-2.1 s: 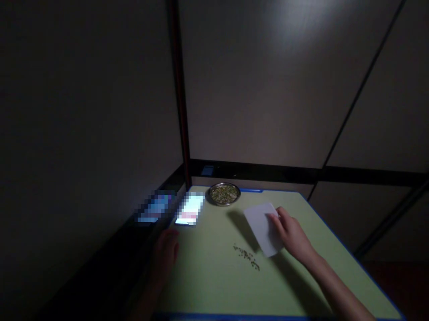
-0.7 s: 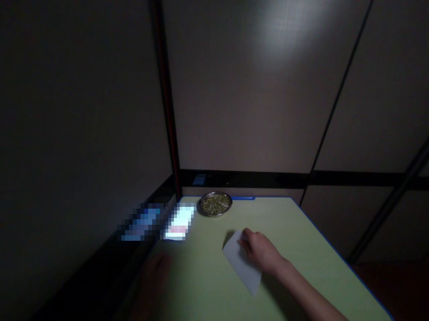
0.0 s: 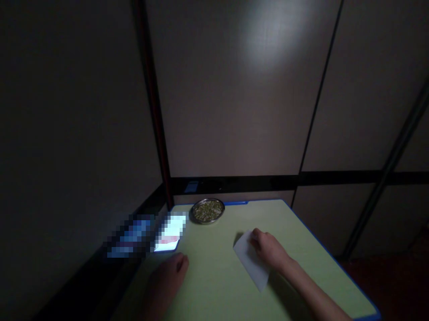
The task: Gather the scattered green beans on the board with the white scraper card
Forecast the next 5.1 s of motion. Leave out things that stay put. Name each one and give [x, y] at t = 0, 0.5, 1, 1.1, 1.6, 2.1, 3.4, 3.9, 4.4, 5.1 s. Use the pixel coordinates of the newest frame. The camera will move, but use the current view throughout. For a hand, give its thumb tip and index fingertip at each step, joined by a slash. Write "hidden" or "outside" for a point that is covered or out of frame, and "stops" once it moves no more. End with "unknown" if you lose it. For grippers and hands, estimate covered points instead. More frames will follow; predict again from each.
white scraper card: [252, 259] [260, 243] [252, 240] [250, 243] [244, 257] [244, 258] [259, 237] [244, 244] [237, 243] [240, 245]
left hand: [186, 257]/[183, 271] [187, 263]/[184, 273] [186, 266]/[185, 274] [186, 267]/[185, 276] [186, 268]/[184, 278] [191, 264]/[185, 278] [187, 267]/[185, 277] stops
right hand: [254, 242]/[254, 240] [263, 225]/[264, 229] [260, 232]/[258, 236] [258, 235]/[255, 240] [250, 246]/[249, 252] [248, 248]/[248, 254] [266, 231]/[264, 234] [253, 233]/[252, 236] [240, 224]/[241, 225] [245, 230]/[245, 227]

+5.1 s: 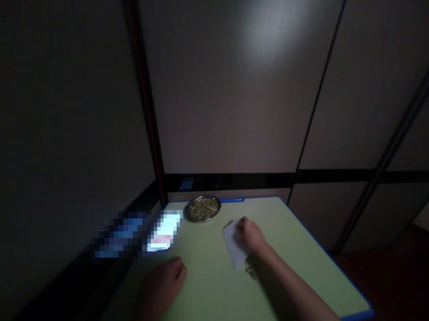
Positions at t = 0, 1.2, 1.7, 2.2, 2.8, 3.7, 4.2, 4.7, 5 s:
white scraper card: [236, 243] [262, 239] [275, 246] [285, 231] [250, 240] [256, 240] [268, 242] [263, 244] [271, 241]
scattered green beans: [251, 270] [251, 270] [252, 270] [261, 267] [261, 267] [253, 272] [256, 273] [264, 267] [264, 267]
right hand: [241, 228]/[241, 226] [267, 227]/[269, 226] [279, 231]/[280, 233] [288, 219]/[284, 219] [253, 222]/[253, 222] [262, 224]/[262, 225] [275, 223]/[275, 225] [270, 227]/[269, 228] [276, 220]/[276, 223]

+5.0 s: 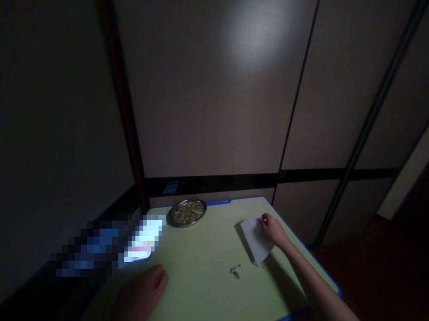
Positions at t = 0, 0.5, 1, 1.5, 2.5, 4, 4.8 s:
white scraper card: [257, 240] [258, 233] [258, 233] [253, 242] [252, 240] hidden [259, 232]
right hand: [261, 219]/[261, 222] [256, 213]/[261, 218] [255, 214]/[260, 219] [251, 224]/[257, 228] [249, 224]/[255, 227] unknown

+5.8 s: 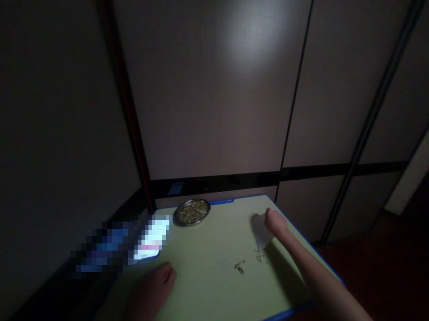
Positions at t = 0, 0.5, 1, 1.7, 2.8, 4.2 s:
white scraper card: [263, 231] [261, 232] [262, 232] [267, 235] [268, 236] [283, 243]
right hand: [270, 218]/[268, 217] [269, 218]/[267, 216] [270, 219]/[268, 217] [275, 221]/[273, 220] [276, 222]/[274, 222] [288, 224]/[285, 226]

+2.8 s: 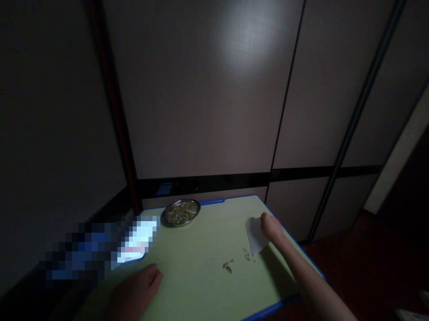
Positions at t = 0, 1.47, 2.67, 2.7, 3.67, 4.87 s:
white scraper card: [257, 235] [271, 242] [260, 246] [260, 245] [251, 241] [261, 251]
right hand: [265, 222]/[264, 222] [276, 224]/[274, 226] [262, 225]/[258, 226] [262, 225]/[258, 227] [252, 218]/[249, 217] [254, 230]/[260, 233]

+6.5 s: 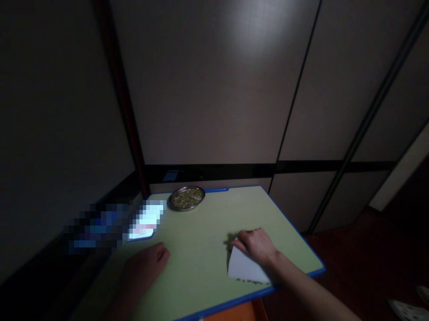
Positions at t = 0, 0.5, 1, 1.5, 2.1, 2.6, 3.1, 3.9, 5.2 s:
white scraper card: [246, 266] [242, 269] [237, 272] [232, 273] [228, 281] [227, 286] [228, 285] [267, 236] [231, 246]
scattered green beans: [249, 281] [251, 285] [249, 289] [247, 289] [247, 295] [244, 297] [239, 276] [233, 248] [233, 248]
right hand: [234, 243]/[243, 244] [230, 245]/[239, 247] [225, 248]/[234, 249] [219, 249]/[230, 250] [214, 256]/[225, 254] [210, 261]/[220, 258] [210, 261]/[222, 258] [270, 215]/[268, 220] [234, 225]/[234, 224]

